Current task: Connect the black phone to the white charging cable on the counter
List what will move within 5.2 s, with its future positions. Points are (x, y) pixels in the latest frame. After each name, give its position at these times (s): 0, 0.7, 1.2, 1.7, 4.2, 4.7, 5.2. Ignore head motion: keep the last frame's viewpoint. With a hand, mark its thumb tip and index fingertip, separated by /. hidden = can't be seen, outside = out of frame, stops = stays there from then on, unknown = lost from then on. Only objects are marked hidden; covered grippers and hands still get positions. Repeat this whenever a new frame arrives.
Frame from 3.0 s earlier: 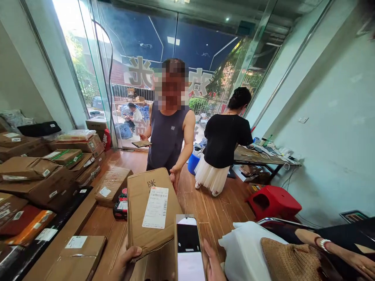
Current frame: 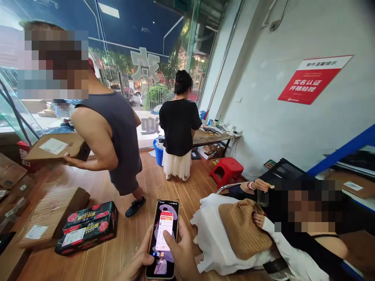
smartphone with lit timer screen: (163, 239) (195, 218) (199, 176) (201, 153) hidden hidden hidden
black phone: hidden hidden hidden hidden (218, 127) (244, 101) (224, 122)
white charging cable: hidden hidden hidden hidden (220, 133) (234, 111) (224, 127)
left hand: (154, 255)/(155, 222) (193, 223)/(187, 204) unknown
right hand: (165, 227)/(168, 214) (203, 205)/(199, 197) unknown

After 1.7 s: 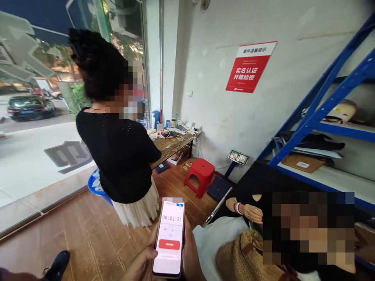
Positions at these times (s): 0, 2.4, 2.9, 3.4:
black phone: hidden (177, 131) (195, 97) (181, 124)
white charging cable: hidden (182, 138) (189, 110) (183, 129)
right hand: (185, 221)/(169, 222) (178, 133)/(179, 130) (190, 102)/(196, 99) (182, 125)/(182, 124)

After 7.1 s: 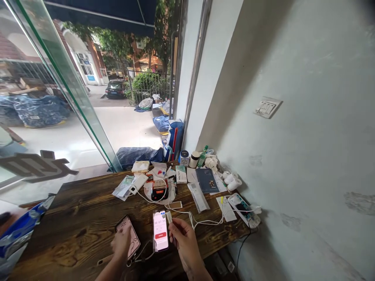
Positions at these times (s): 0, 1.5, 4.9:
white charging cable: (191, 220) (196, 224) (177, 228)
left hand: (138, 218)/(138, 217) (163, 214)/(164, 221) (170, 212)/(170, 217)
right hand: (171, 224)/(169, 220) (164, 214)/(160, 213) (161, 212)/(161, 210)

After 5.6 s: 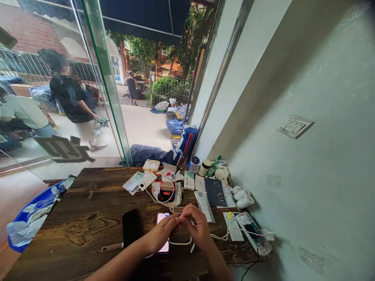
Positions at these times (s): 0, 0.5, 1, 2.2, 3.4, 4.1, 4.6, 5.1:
white charging cable: (186, 243) (186, 243) (177, 217) (206, 233) stops
left hand: (181, 215)/(178, 228) (178, 215)/(176, 222) (182, 207)/(179, 220) (176, 211)/(173, 220) (178, 209)/(180, 217) (179, 208)/(177, 217) (181, 208)/(177, 219) (179, 207)/(176, 215)
right hand: (182, 216)/(182, 220) (181, 214)/(182, 220) (181, 212)/(180, 219) (178, 212)/(176, 218) (180, 209)/(176, 213) stops

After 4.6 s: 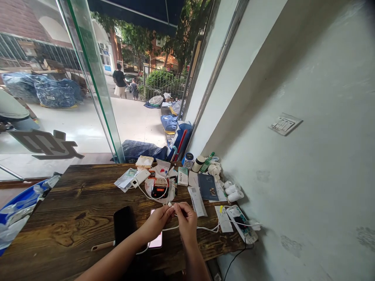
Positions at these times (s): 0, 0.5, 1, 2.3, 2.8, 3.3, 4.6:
black phone: (125, 226) (125, 226) (125, 226) (125, 226) (125, 226) hidden (154, 213)
left hand: (175, 206)/(170, 216) (172, 204)/(170, 212) (172, 207)/(171, 213) (172, 200)/(170, 210) (167, 203)/(167, 210) unknown
right hand: (176, 203)/(173, 210) (175, 205)/(171, 209) (174, 204)/(171, 209) (173, 202)/(171, 205) (173, 200)/(169, 204) (182, 204)/(179, 203) (172, 215)/(171, 209)

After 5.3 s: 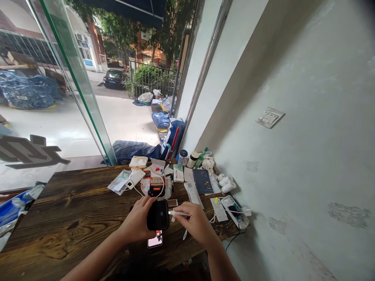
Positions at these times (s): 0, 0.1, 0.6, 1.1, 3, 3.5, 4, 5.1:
black phone: (155, 215) (154, 218) (191, 194) (206, 175) (199, 182) stops
white charging cable: (187, 233) (188, 232) (189, 224) (202, 219) (189, 225) stops
small knife with tan handle: (110, 250) (110, 250) (110, 250) (110, 250) (110, 250) (109, 251) outside (115, 238)
tan knife sheath with white edge: (172, 203) (172, 203) (172, 203) (172, 203) (172, 203) (172, 203) (172, 203) (150, 200)
left hand: (156, 230)/(159, 201) (156, 233)/(161, 204) (185, 206)/(193, 185) (195, 179)/(210, 171) (122, 259)/(120, 252) unknown
right hand: (174, 214)/(170, 213) (175, 219)/(171, 218) (205, 209)/(207, 202) (233, 186)/(227, 183) (186, 193)/(189, 187) (111, 271)/(107, 260) outside (150, 197)/(151, 199)

